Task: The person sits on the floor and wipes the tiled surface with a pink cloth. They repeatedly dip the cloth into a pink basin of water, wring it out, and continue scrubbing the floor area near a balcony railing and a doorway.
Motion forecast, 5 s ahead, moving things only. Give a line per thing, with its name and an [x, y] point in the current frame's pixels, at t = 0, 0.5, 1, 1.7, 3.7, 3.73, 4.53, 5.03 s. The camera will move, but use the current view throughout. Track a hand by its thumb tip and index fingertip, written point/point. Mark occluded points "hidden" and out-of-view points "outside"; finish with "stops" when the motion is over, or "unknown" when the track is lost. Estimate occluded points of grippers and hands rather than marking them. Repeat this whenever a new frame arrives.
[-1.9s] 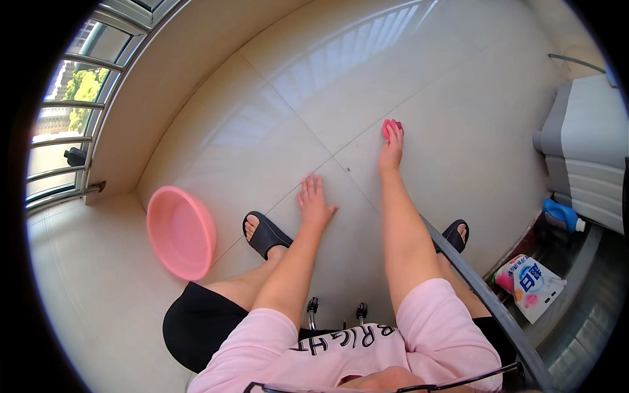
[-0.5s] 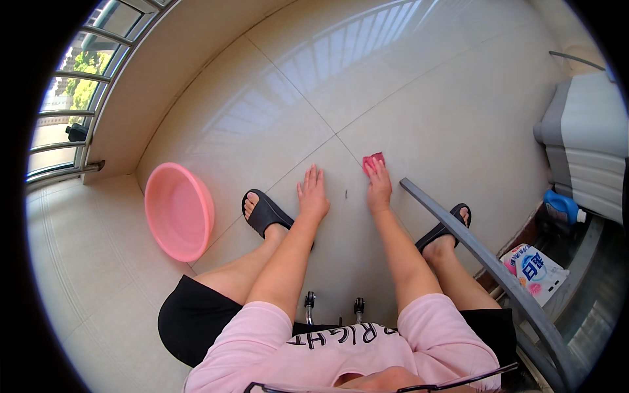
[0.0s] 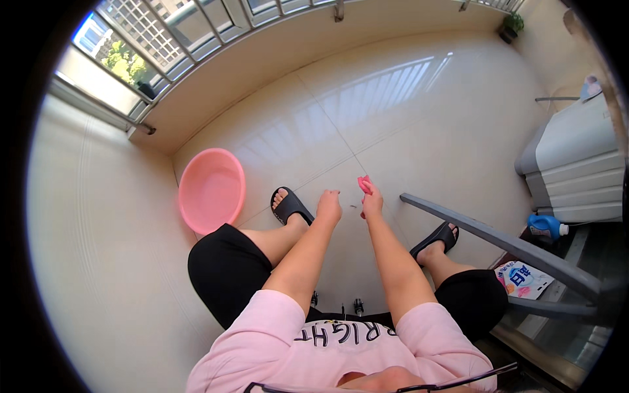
pink cloth: [365, 186] [356, 171] [336, 180] [259, 207] [242, 222] [241, 222] [239, 204] [235, 189]
pink plastic basin: [211, 192] [211, 192] [211, 192] [211, 192] [294, 125] [294, 123] [306, 117] [306, 117]
left hand: [334, 204]/[338, 193] [339, 204]/[336, 200] [326, 218]/[325, 215] [266, 212]/[252, 210] [246, 225]/[234, 225] [245, 224]/[235, 224] [242, 203]/[235, 204] [220, 196]/[233, 186]
right hand: [367, 195]/[364, 181] [357, 179]/[352, 159] [337, 190]/[333, 166] [260, 203]/[255, 196] [314, 152]/[315, 151] [315, 151]/[316, 150] [299, 159]/[301, 159] [228, 189]/[229, 178]

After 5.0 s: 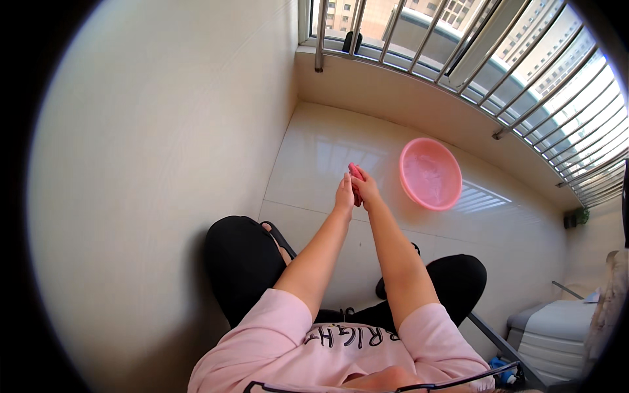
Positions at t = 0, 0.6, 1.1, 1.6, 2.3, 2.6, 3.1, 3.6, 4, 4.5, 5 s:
pink cloth: [356, 179] [380, 193] [381, 170] [370, 131] [327, 116] [306, 111] [291, 121] [286, 153] [355, 130] [331, 134] [311, 129]
left hand: [344, 172]/[354, 175] [329, 202]/[323, 202] [313, 193]/[304, 183] [302, 185]/[288, 176] [304, 187]/[288, 177] unknown
right hand: [352, 174]/[355, 165] [376, 192]/[382, 184] [379, 171]/[385, 166] [363, 137]/[369, 126] [323, 126]/[324, 112] [304, 122]/[303, 108] [293, 131]/[288, 120] [290, 159]/[281, 152] [355, 129]/[355, 127] [330, 142]/[325, 134] [313, 131]/[310, 127]

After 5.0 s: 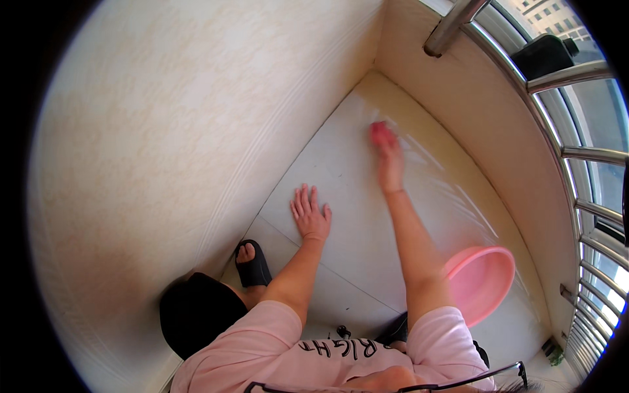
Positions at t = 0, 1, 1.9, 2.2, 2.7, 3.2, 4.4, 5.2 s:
pink cloth: [380, 134] [361, 173] [385, 194] [323, 221] [418, 230] [379, 232] [405, 259] [339, 229]
left hand: [326, 206]/[313, 187] [325, 204]/[313, 186] [294, 226]/[283, 212] [292, 227]/[284, 211] [301, 251]/[281, 217] [298, 259]/[282, 221] [300, 257]/[284, 218] [290, 243]/[277, 212]
right hand: [381, 141]/[380, 129] [363, 190]/[361, 173] [379, 207]/[377, 194] [325, 238]/[317, 226] [420, 236]/[423, 223] [375, 243]/[378, 230] [400, 263]/[410, 254] [341, 237]/[344, 222]

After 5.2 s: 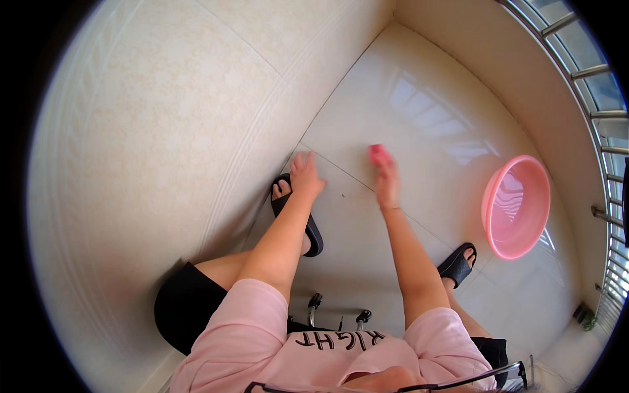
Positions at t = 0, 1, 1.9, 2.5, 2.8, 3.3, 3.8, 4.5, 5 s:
pink cloth: [377, 154] [358, 81] [313, 136] [344, 172] [424, 110] [375, 113] [333, 186] [464, 182] [366, 182]
right hand: [382, 161]/[381, 149] [351, 97]/[353, 79] [317, 148]/[310, 136] [351, 176]/[341, 169] [422, 119]/[421, 107] [378, 124]/[371, 113] [339, 194]/[331, 187] [457, 188]/[463, 176] [366, 193]/[362, 180]

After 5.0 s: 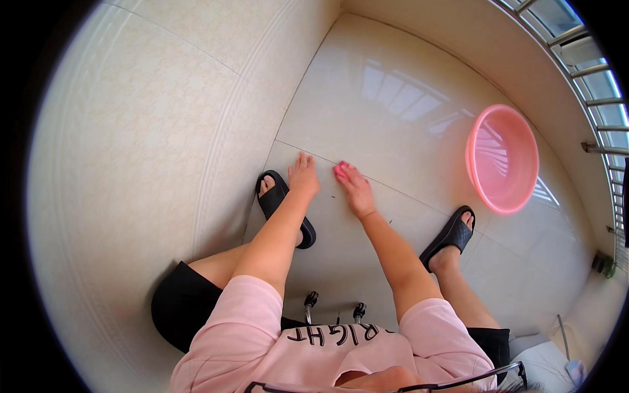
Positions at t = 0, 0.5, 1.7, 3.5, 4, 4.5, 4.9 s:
pink cloth: [343, 172] [397, 188] [441, 178] [416, 129] [377, 82] [373, 103] [368, 105]
pink plastic basin: [502, 159] [502, 159] [478, 124] [368, 97] stops
left hand: [311, 180]/[308, 156] [312, 174]/[313, 157] [374, 154]/[374, 136] [387, 105]/[382, 101] [380, 82]/[375, 82] [364, 87]/[350, 87] [358, 123]/[357, 112]
right hand: [344, 182]/[340, 171] [404, 179]/[394, 173] [457, 164]/[439, 158] [425, 110]/[410, 110] [381, 89]/[378, 73] [380, 98]/[389, 98] [387, 121]/[383, 114]

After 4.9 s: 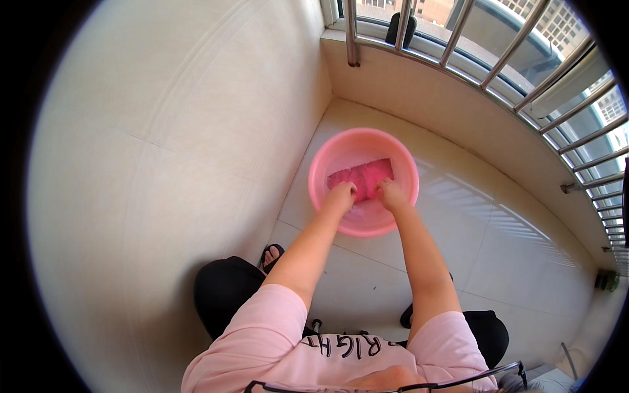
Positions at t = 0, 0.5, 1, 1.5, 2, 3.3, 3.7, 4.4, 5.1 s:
pink cloth: [363, 180] [362, 190] [367, 169] [356, 189] [357, 184] [351, 185] [366, 186] [357, 185] [363, 180]
left hand: [354, 198]/[353, 187] [350, 201]/[350, 198] [348, 172]/[350, 170] [348, 192]/[343, 179] [351, 170]/[360, 175] [345, 171]/[354, 178] [353, 173]/[360, 177] [350, 175]/[360, 181] [347, 170]/[351, 173]
right hand: [380, 193]/[376, 186] [378, 191]/[377, 190] [387, 175]/[384, 172] [374, 196]/[371, 181] [347, 190]/[351, 193] [337, 192]/[343, 196] [374, 173]/[378, 174] [352, 188]/[357, 192] [372, 181]/[376, 176]

